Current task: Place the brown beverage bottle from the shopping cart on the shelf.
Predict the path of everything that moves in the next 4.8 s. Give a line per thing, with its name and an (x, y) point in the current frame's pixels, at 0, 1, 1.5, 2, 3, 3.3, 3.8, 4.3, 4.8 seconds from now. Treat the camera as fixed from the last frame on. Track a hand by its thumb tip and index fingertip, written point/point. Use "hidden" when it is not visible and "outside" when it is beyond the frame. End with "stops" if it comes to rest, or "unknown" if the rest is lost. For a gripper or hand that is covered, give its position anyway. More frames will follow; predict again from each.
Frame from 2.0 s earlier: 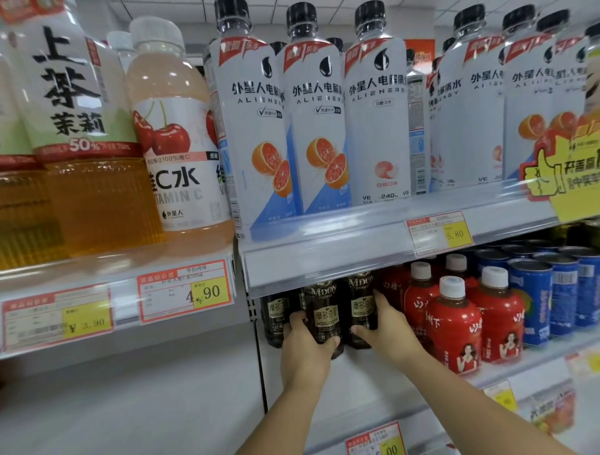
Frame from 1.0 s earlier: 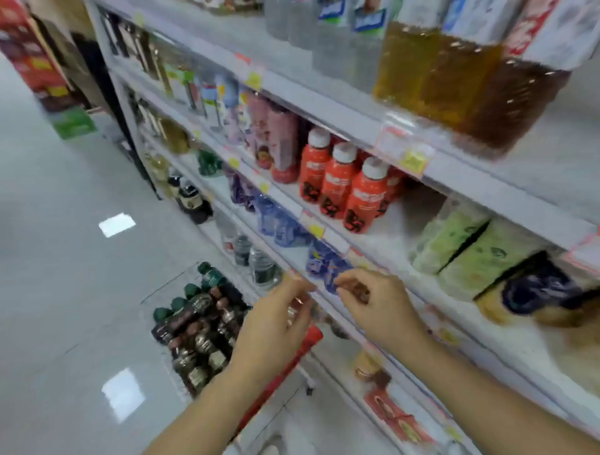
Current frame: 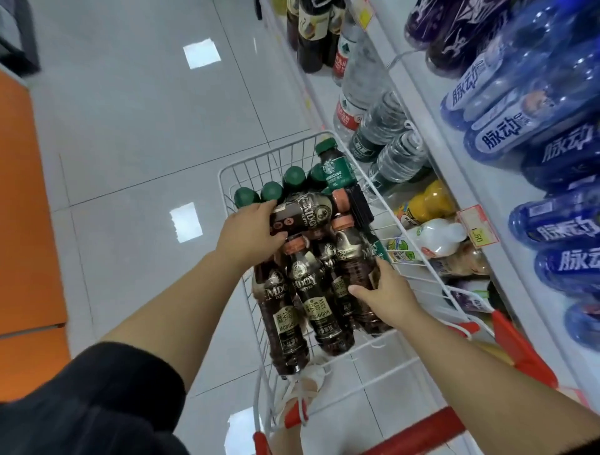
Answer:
brown coffee bottle: (307, 212) (328, 198) hidden hidden hidden hidden hidden hidden hidden
brown coffee bottle: (358, 272) (399, 266) hidden hidden hidden hidden hidden hidden hidden
left hand: (284, 230)/(273, 195) (310, 228)/(299, 189) unknown
right hand: (348, 286)/(364, 265) (373, 274)/(393, 259) unknown

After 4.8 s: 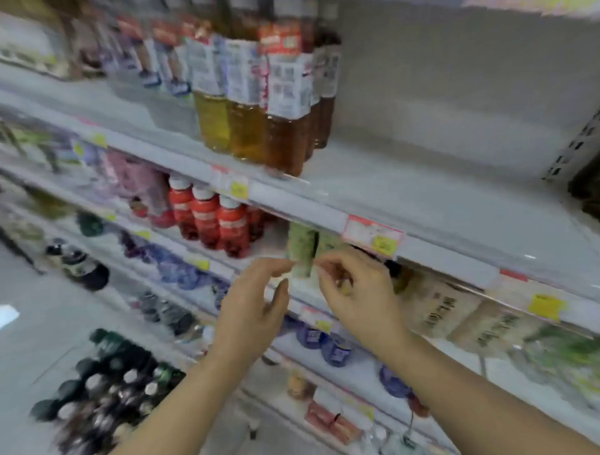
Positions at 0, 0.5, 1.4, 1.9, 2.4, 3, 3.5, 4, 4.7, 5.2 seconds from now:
brown coffee bottle: (43, 442) (43, 442) (67, 454) (94, 446) (84, 347) (366, 152) outside outside outside outside
brown coffee bottle: (109, 433) (109, 433) (120, 391) (136, 381) (139, 307) (508, 125) outside outside outside outside
left hand: (288, 278)/(297, 264) (53, 446)/(60, 431) (84, 450)/(60, 441) (114, 443)/(73, 430) (114, 344)/(76, 320) (366, 214)/(341, 95) outside outside outside outside
right hand: (319, 267)/(313, 264) (129, 371)/(123, 371) (118, 405)/(133, 382) (134, 397)/(146, 376) (138, 329)/(154, 299) (412, 203)/(464, 139) outside outside outside outside

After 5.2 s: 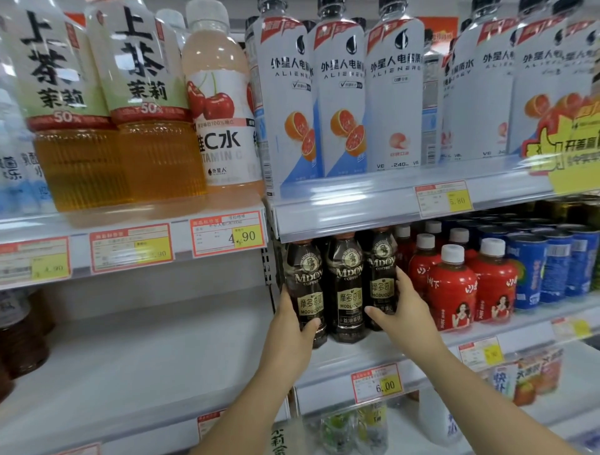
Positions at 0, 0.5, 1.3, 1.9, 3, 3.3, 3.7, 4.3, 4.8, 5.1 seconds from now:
brown coffee bottle: outside outside outside outside outside outside outside (253, 358) (373, 341) (440, 310)
green Starbucks bottle: outside outside outside outside outside outside outside (107, 384) (237, 300) (250, 294)
left hand: (316, 319)/(297, 276) (249, 371)/(252, 332) unknown
right hand: (365, 309)/(390, 265) (292, 362)/(286, 343) outside outside outside outside outside (199, 449)/(215, 385) (350, 389)/(373, 345) (394, 342)/(442, 307)

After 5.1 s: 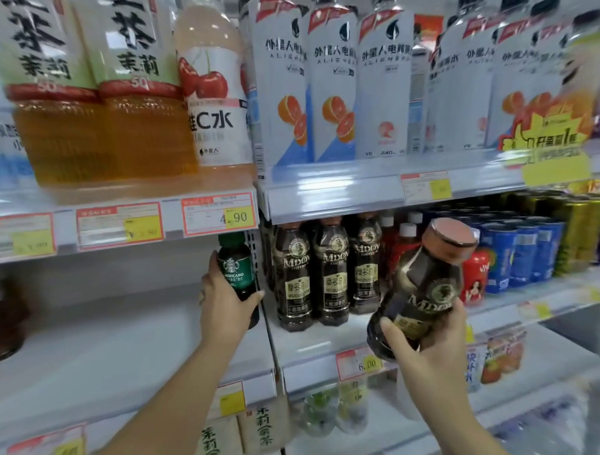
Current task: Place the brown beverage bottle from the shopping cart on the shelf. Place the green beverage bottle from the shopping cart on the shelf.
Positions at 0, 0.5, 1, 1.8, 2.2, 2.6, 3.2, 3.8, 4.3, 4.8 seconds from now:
brown coffee bottle: (420, 293) (426, 262) (402, 263) hidden hidden hidden hidden hidden hidden hidden
green Starbucks bottle: (238, 279) (233, 266) stops
left hand: (264, 293)/(219, 252) (279, 307)/(262, 260) (279, 313)/(264, 267) outside unknown
right hand: (378, 320)/(423, 285) (392, 280)/(423, 256) (381, 288)/(427, 252) outside outside outside outside unknown

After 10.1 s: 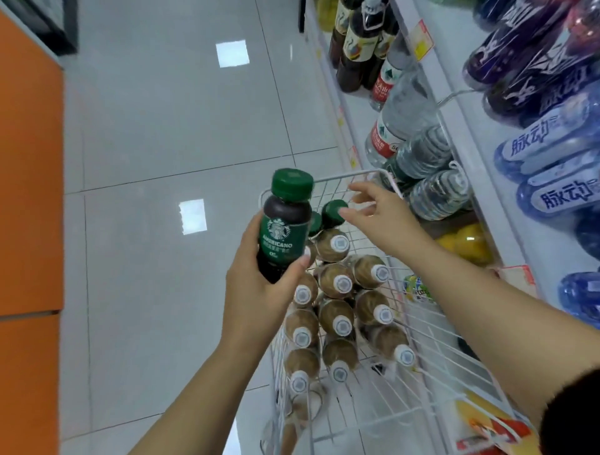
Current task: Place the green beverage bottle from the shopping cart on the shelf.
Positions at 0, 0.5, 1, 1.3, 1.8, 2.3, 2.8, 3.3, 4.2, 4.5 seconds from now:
green Starbucks bottle: (284, 227) (286, 241) hidden hidden hidden hidden hidden hidden hidden hidden
green Starbucks bottle: (334, 214) (357, 211) hidden hidden hidden hidden hidden hidden hidden hidden
left hand: (310, 258)/(280, 205) (313, 280)/(282, 223) unknown
right hand: (338, 202)/(345, 181) (360, 210)/(369, 184) unknown

